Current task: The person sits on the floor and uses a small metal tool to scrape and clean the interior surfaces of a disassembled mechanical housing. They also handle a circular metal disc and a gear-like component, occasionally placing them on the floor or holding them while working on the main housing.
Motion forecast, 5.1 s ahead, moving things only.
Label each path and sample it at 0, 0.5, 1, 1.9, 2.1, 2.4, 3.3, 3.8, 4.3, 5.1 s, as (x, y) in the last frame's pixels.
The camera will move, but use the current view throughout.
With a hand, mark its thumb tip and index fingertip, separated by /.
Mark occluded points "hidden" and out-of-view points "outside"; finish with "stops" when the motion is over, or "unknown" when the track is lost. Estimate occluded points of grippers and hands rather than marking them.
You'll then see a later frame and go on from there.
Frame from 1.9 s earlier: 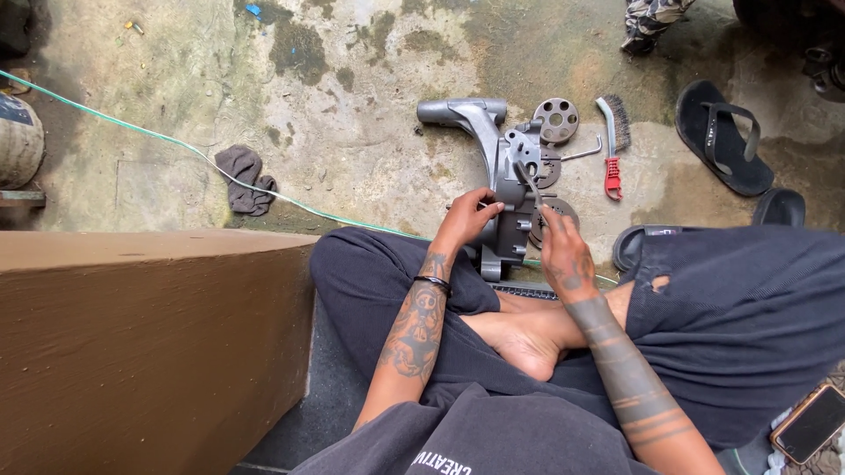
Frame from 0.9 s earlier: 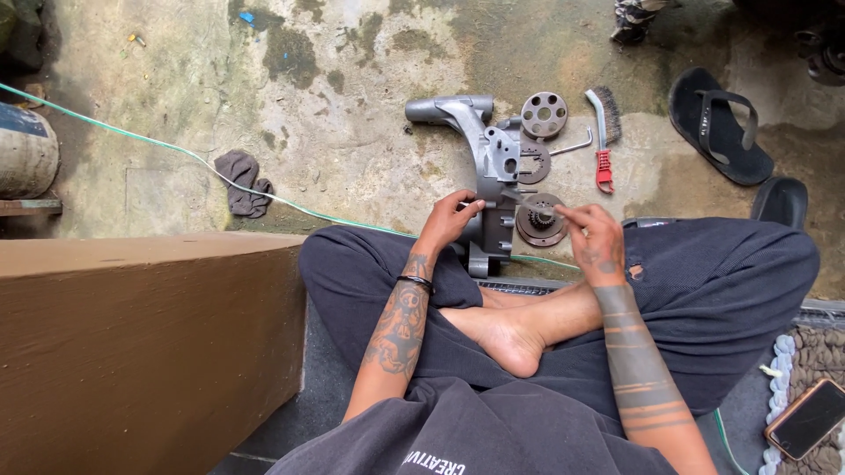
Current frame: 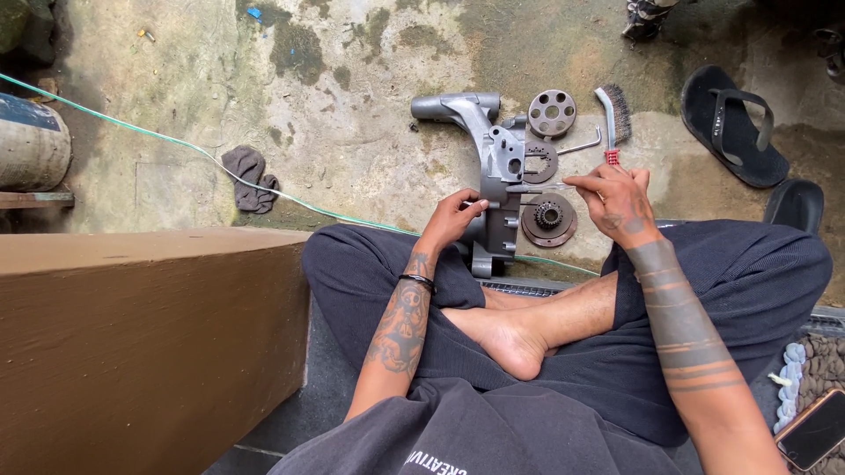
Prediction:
small metal scraping tool: (541, 186) (540, 217) (537, 219) (539, 238) (537, 245) (544, 251) (550, 217) (555, 206) (552, 202) (556, 194)
right hand: (582, 189)/(570, 184) (575, 215)/(565, 209) (575, 223)/(562, 217) (563, 237)/(559, 234) (563, 247)/(561, 245) (566, 246)/(562, 245) (579, 224)/(576, 219) (579, 211)/(577, 205) (578, 211)/(577, 204) (582, 200)/(581, 195)

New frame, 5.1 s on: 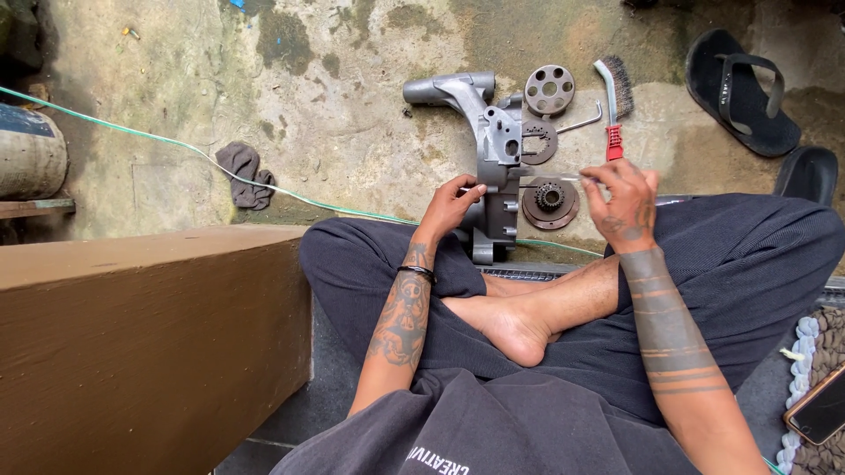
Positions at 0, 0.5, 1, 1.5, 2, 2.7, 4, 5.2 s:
small metal scraping tool: (554, 175) (544, 189) (553, 188) (557, 180) (564, 177) (572, 153) (552, 171) (567, 161)
right hand: (581, 180)/(580, 175) (575, 190)/(573, 185) (581, 188)/(579, 183) (600, 187)/(597, 182) (606, 187)/(603, 182) (587, 178)/(582, 168) (572, 197)/(566, 184) (580, 190)/(576, 182)

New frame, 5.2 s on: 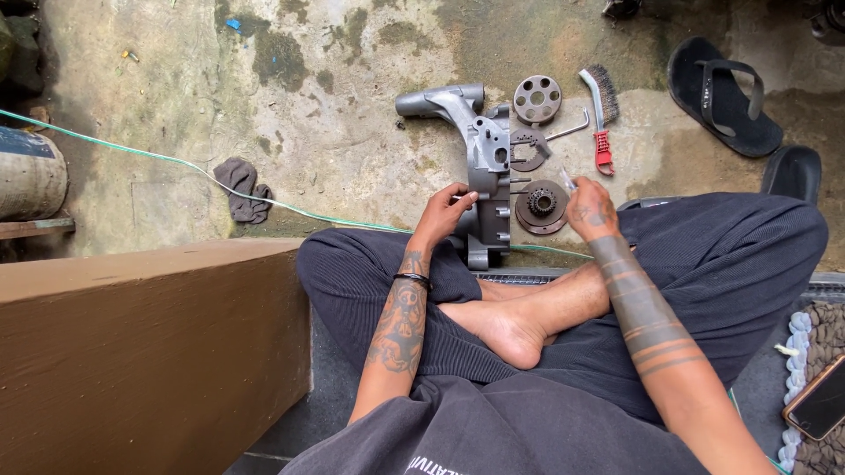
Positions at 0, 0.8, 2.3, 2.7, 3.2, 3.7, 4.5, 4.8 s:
small metal scraping tool: (557, 166) (539, 185) (541, 178) (549, 167) (551, 163) (542, 202) (537, 205) (535, 175)
right hand: (571, 194)/(567, 187) (560, 193)/(552, 192) (559, 195)/(556, 183) (568, 185)/(564, 171) (576, 189)/(573, 174) (568, 235)/(564, 220) (558, 227)/(553, 216) (550, 203)/(547, 191)

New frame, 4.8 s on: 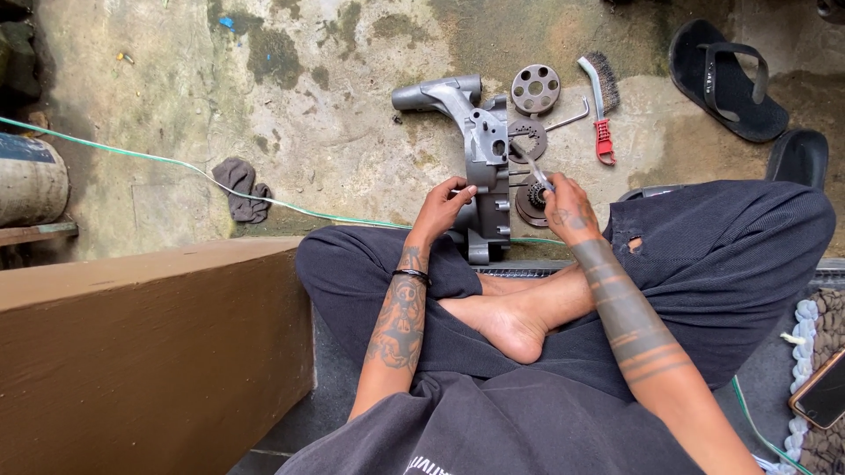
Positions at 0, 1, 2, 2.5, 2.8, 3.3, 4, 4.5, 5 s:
small metal scraping tool: (535, 169) (524, 150) (530, 171) (545, 176) (540, 161) (536, 143) (512, 117) (498, 116) (505, 127)
right hand: (550, 196)/(548, 185) (535, 162)/(530, 152) (548, 184)/(536, 175) (564, 178)/(547, 179) (554, 164)/(547, 169) (547, 163)/(540, 147) (541, 135)/(527, 120) (530, 135)/(515, 119) (539, 141)/(525, 129)

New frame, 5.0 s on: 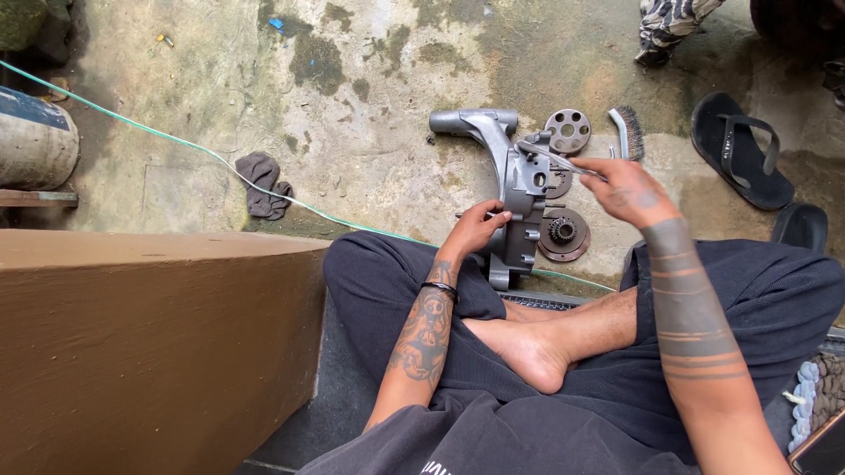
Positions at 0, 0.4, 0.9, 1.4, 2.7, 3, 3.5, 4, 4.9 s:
small metal scraping tool: (553, 158) (563, 169) (556, 191) (553, 204) (561, 205) (564, 210) (561, 175) (541, 150) (549, 210)
right hand: (585, 175)/(571, 163) (594, 193)/(580, 179) (584, 211)/(571, 196) (584, 241)/(572, 222) (575, 252)/(575, 225) (578, 258)/(575, 228) (584, 220)/(579, 191) (578, 186)/(562, 161) (576, 253)/(567, 225)

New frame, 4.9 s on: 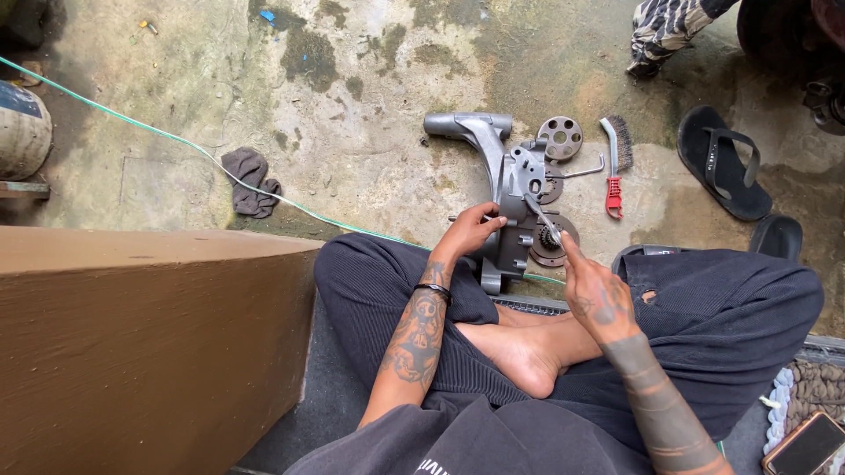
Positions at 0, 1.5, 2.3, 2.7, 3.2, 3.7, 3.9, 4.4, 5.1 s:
small metal scraping tool: (544, 219) (525, 232) (522, 221) (526, 231) (562, 245) (529, 234) (520, 240) (497, 234) (500, 251)
left hand: (503, 220)/(502, 217) (504, 219)/(501, 219) (470, 207)/(474, 201) (468, 202)/(472, 196) (470, 200)/(476, 197) (469, 199)/(473, 191) (475, 199)/(480, 193) (462, 194)/(466, 188) (465, 188)/(470, 182)
right hand: (569, 262)/(560, 234) (545, 280)/(543, 247) (553, 256)/(541, 231) (560, 249)/(547, 234) (601, 258)/(589, 242) (567, 253)/(557, 241) (559, 260)/(549, 251) (502, 264)/(499, 247) (501, 287)/(506, 270)

